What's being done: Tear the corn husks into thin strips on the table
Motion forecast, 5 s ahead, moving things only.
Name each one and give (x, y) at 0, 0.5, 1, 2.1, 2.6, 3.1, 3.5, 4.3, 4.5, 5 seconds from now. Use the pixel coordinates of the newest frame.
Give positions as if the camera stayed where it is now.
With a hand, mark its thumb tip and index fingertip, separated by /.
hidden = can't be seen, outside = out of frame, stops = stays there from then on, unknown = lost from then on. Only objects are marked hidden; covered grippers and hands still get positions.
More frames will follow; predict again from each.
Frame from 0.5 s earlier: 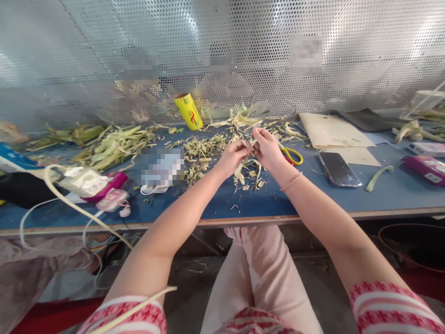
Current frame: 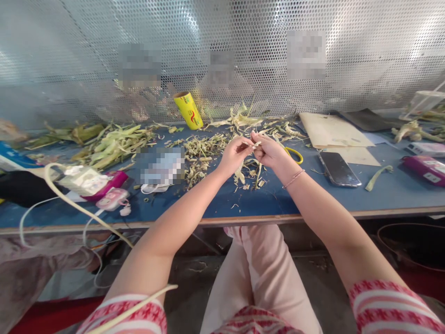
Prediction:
small pale corn husk piece: (254, 146) (255, 147) (254, 148) (250, 143) (245, 141) (243, 141) (243, 140) (243, 140) (243, 141) (240, 142)
left hand: (257, 147)/(253, 147) (258, 148)/(255, 149) (257, 151)/(255, 152) (250, 143)/(249, 145) (245, 137)/(241, 143) (244, 137)/(240, 141) (246, 136)/(242, 142) (247, 146)/(243, 145) (246, 145)/(243, 146) (235, 141)/(235, 142)
right hand: (248, 130)/(256, 137) (245, 128)/(252, 140) (246, 132)/(252, 139) (251, 133)/(254, 134) (249, 142)/(252, 147) (247, 143)/(245, 148) (248, 142)/(246, 147) (248, 137)/(252, 141) (247, 138)/(251, 141) (245, 141)/(249, 142)

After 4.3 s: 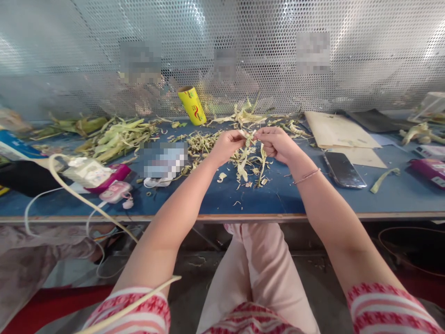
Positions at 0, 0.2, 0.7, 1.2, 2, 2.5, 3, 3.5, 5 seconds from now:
left hand: (251, 143)/(248, 142) (250, 142)/(247, 143) (240, 138)/(240, 138) (248, 137)/(241, 140) (256, 140)/(255, 145) (251, 134)/(248, 136) (254, 142)/(251, 138) (257, 142)/(254, 142) (248, 132)/(248, 136)

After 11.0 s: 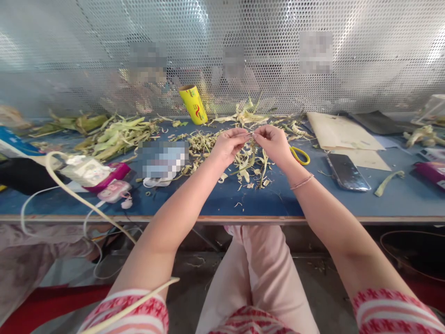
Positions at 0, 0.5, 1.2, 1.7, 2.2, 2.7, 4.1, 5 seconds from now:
left hand: (251, 137)/(245, 132) (253, 139)/(247, 132) (252, 141)/(249, 134) (250, 133)/(248, 135) (253, 136)/(252, 136) (247, 137)/(249, 140) (244, 138)/(245, 139) (258, 140)/(253, 140)
right hand: (254, 135)/(254, 138) (253, 135)/(254, 137) (253, 134)/(255, 137) (252, 134)/(255, 137) (253, 134)/(254, 138) (253, 136)/(254, 139) (257, 127)/(263, 135) (258, 123)/(263, 133)

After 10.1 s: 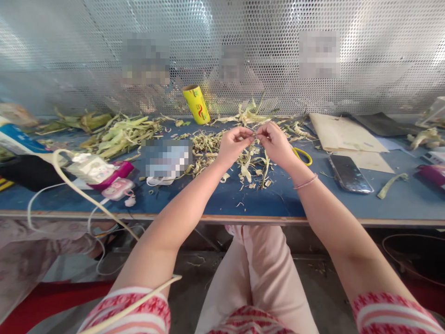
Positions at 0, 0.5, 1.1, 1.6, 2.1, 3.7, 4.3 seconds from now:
left hand: (254, 139)/(252, 135) (253, 137)/(255, 134) (253, 131)/(254, 137) (250, 129)/(251, 134) (244, 124)/(245, 132) (257, 131)/(256, 139) (244, 126)/(247, 134)
right hand: (258, 136)/(258, 137) (259, 137)/(257, 139) (258, 138)/(256, 138) (256, 140)/(257, 142) (255, 135)/(260, 138) (255, 135)/(263, 145) (254, 135)/(261, 146)

